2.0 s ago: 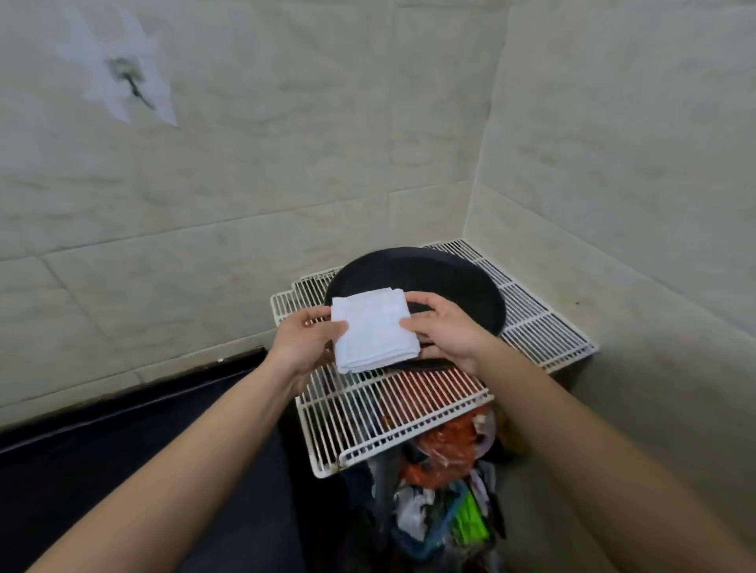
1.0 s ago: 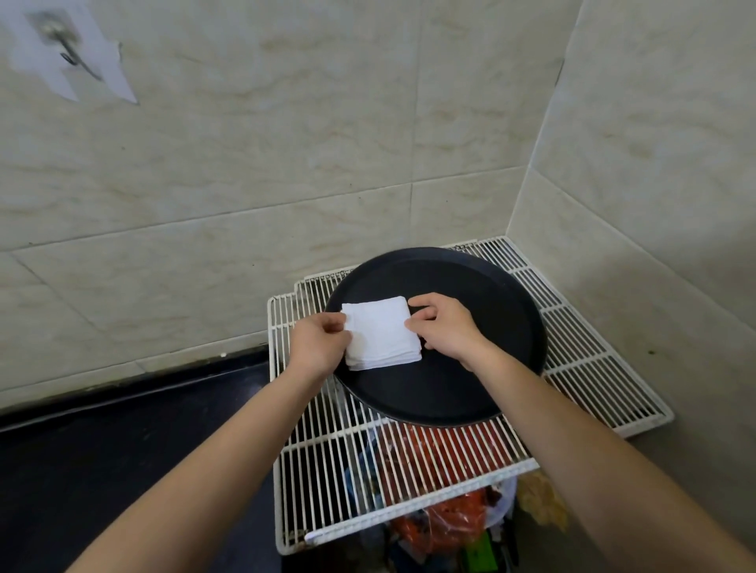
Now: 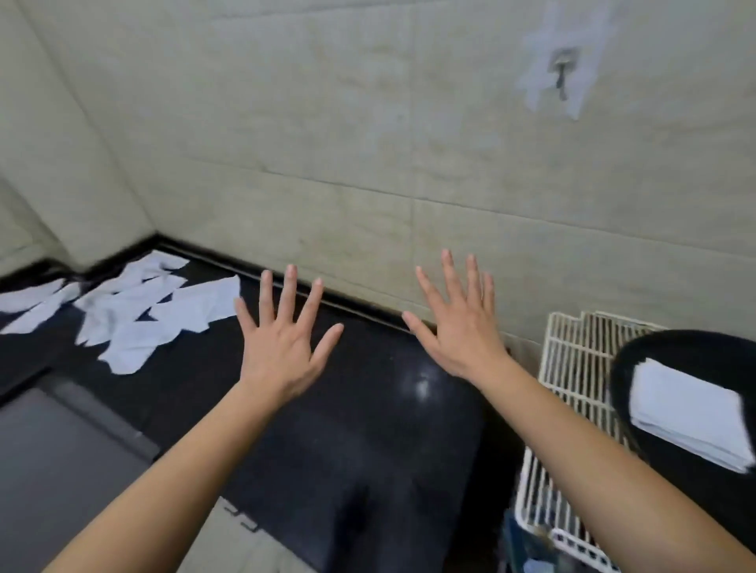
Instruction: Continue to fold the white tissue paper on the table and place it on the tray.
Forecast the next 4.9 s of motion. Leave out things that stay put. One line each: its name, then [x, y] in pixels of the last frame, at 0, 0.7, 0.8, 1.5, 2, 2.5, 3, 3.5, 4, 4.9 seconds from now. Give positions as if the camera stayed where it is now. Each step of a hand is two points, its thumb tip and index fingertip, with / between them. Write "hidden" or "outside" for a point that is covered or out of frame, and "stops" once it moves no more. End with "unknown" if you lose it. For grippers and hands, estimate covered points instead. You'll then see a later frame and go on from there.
white tissue paper: [27, 298] [27, 298] [27, 298] [27, 298] [27, 298] [27, 298] [10, 312] [5, 332] outside outside
left hand: [327, 327]/[308, 285] outside outside outside outside outside outside outside outside outside
right hand: [403, 313]/[417, 269] [13, 344]/[26, 304] [2, 346]/[12, 307] [2, 301]/[26, 286] outside/[9, 285] [1, 299]/[11, 290] [9, 315]/[10, 315] [20, 305]/[29, 304] outside outside

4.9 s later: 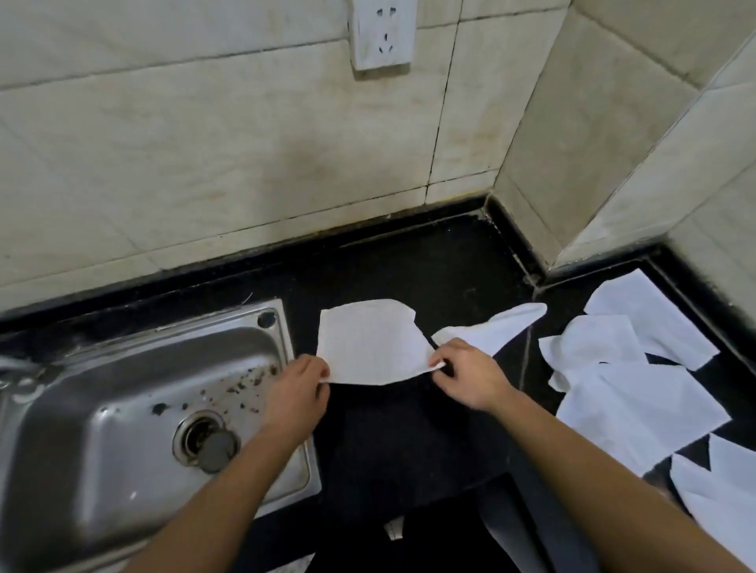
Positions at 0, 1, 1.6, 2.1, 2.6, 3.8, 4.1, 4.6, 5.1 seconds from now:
white tissue paper: [372, 344] [370, 381] [370, 371] [368, 364] [363, 364] [380, 372] [383, 377] [388, 325] [388, 322]
left hand: [320, 382]/[321, 373] [323, 417]/[323, 418] [320, 368]/[313, 369] [313, 349]/[305, 350] [343, 388]/[343, 356] [385, 333]/[410, 315] [396, 342]/[417, 333] [382, 288]/[385, 282] [367, 349]/[372, 342]
right hand: [436, 366]/[431, 361] [421, 432]/[421, 405] [411, 348]/[414, 349] [404, 332]/[408, 324] [385, 377]/[374, 346] [415, 373]/[432, 373] [420, 378]/[426, 378] [425, 295]/[425, 293] [416, 358]/[418, 351]

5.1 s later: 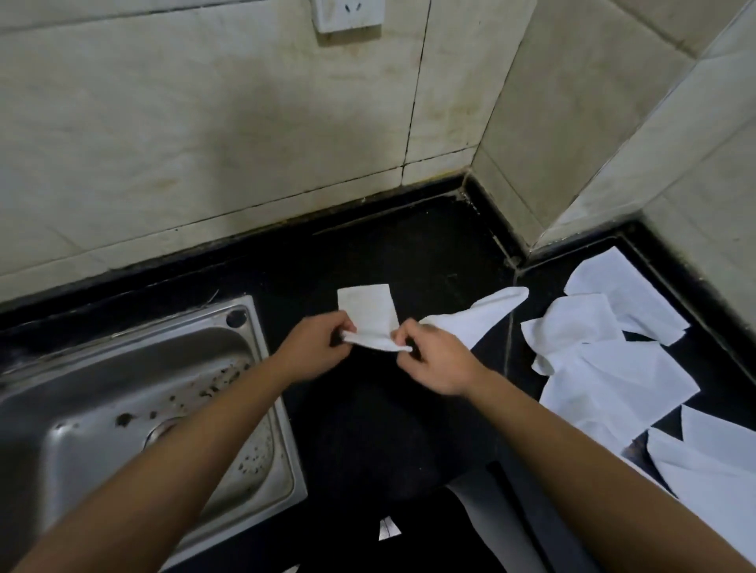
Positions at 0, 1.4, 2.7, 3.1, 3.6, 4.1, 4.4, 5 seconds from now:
white tissue paper: [369, 317] [356, 363] [356, 363] [358, 374] [362, 376] [365, 319] [417, 351] outside
left hand: [347, 347]/[353, 339] [329, 351]/[323, 349] [344, 357]/[334, 321] [364, 345]/[386, 323] [353, 355]/[356, 350] [351, 293]/[355, 292] [400, 316]/[404, 317] outside/[698, 556]
right hand: [400, 355]/[402, 347] [373, 335]/[376, 332] [384, 358]/[395, 346] [382, 382]/[391, 381] [391, 366]/[393, 358] [398, 304]/[397, 304] [458, 336]/[462, 346] outside

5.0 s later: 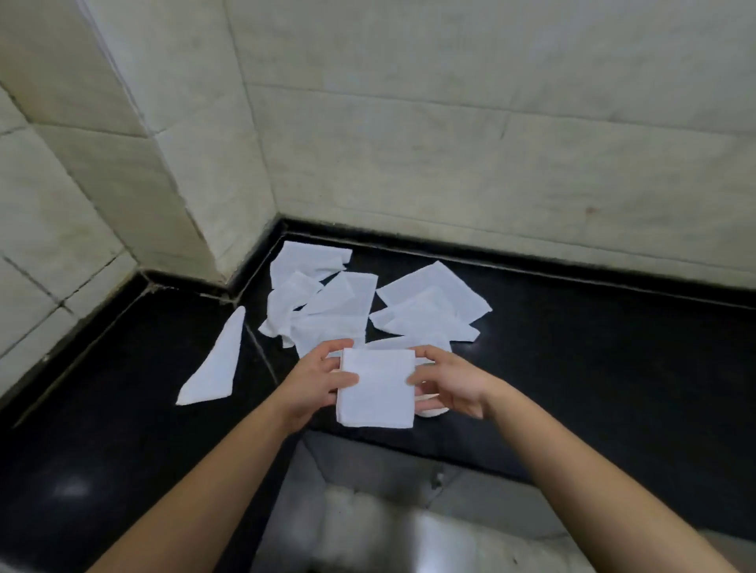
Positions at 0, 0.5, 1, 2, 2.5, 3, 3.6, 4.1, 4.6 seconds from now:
white tissue paper: [377, 388] outside outside outside outside outside outside outside hidden
left hand: [364, 381]/[362, 348] outside outside outside outside outside outside outside outside
right hand: [418, 385]/[406, 364] outside outside outside outside outside outside outside outside

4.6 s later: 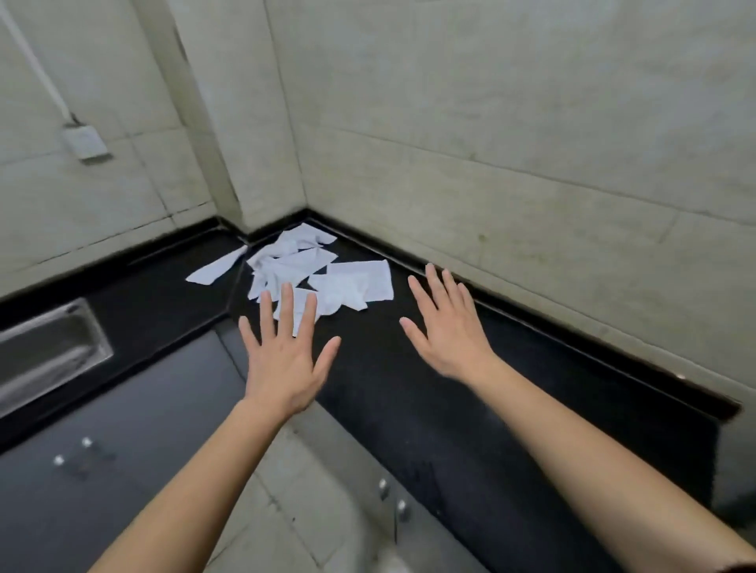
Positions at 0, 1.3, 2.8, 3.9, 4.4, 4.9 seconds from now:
white tissue paper: [215, 268] [215, 268] [167, 296] [147, 282] [141, 254] [165, 310]
left hand: [343, 338]/[315, 296] [150, 259]/[133, 248] [126, 294]/[124, 288] [112, 282]/[112, 282] [103, 266]/[101, 261] [127, 333]/[129, 333]
right hand: [415, 318]/[425, 278] [210, 249]/[216, 235] [184, 301]/[191, 299] [172, 264]/[176, 263] [172, 245]/[172, 244] [196, 310]/[196, 316]

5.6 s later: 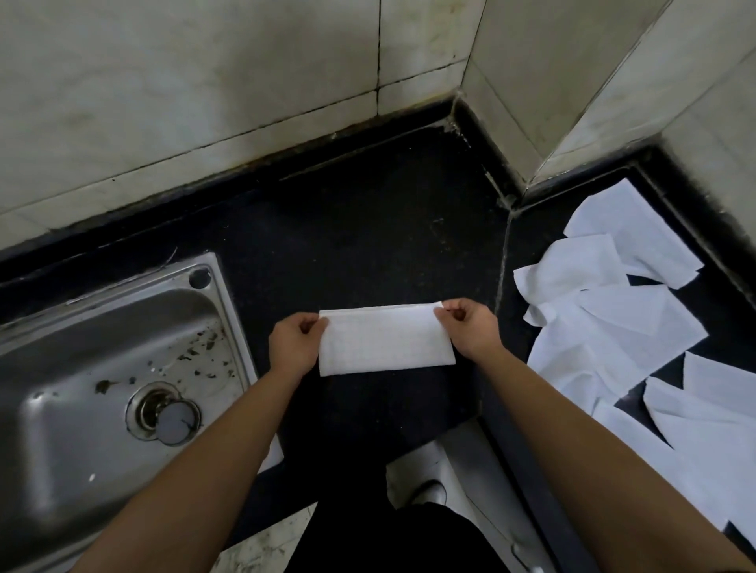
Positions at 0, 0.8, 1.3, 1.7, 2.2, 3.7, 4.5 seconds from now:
white tissue paper: [385, 339] [380, 334] [380, 339] [385, 344] [399, 353] [398, 391] [394, 357]
left hand: [323, 320]/[320, 318] [361, 349]/[355, 308] [360, 356]/[351, 314] [352, 336]/[344, 305] [426, 308]/[450, 305] [376, 456]/[378, 442] [365, 341]/[359, 340]
right hand: [438, 308]/[441, 307] [400, 351]/[400, 312] [398, 353]/[403, 310] [432, 349]/[443, 324] [441, 358]/[450, 363] [433, 458]/[433, 425] [418, 329]/[422, 323]

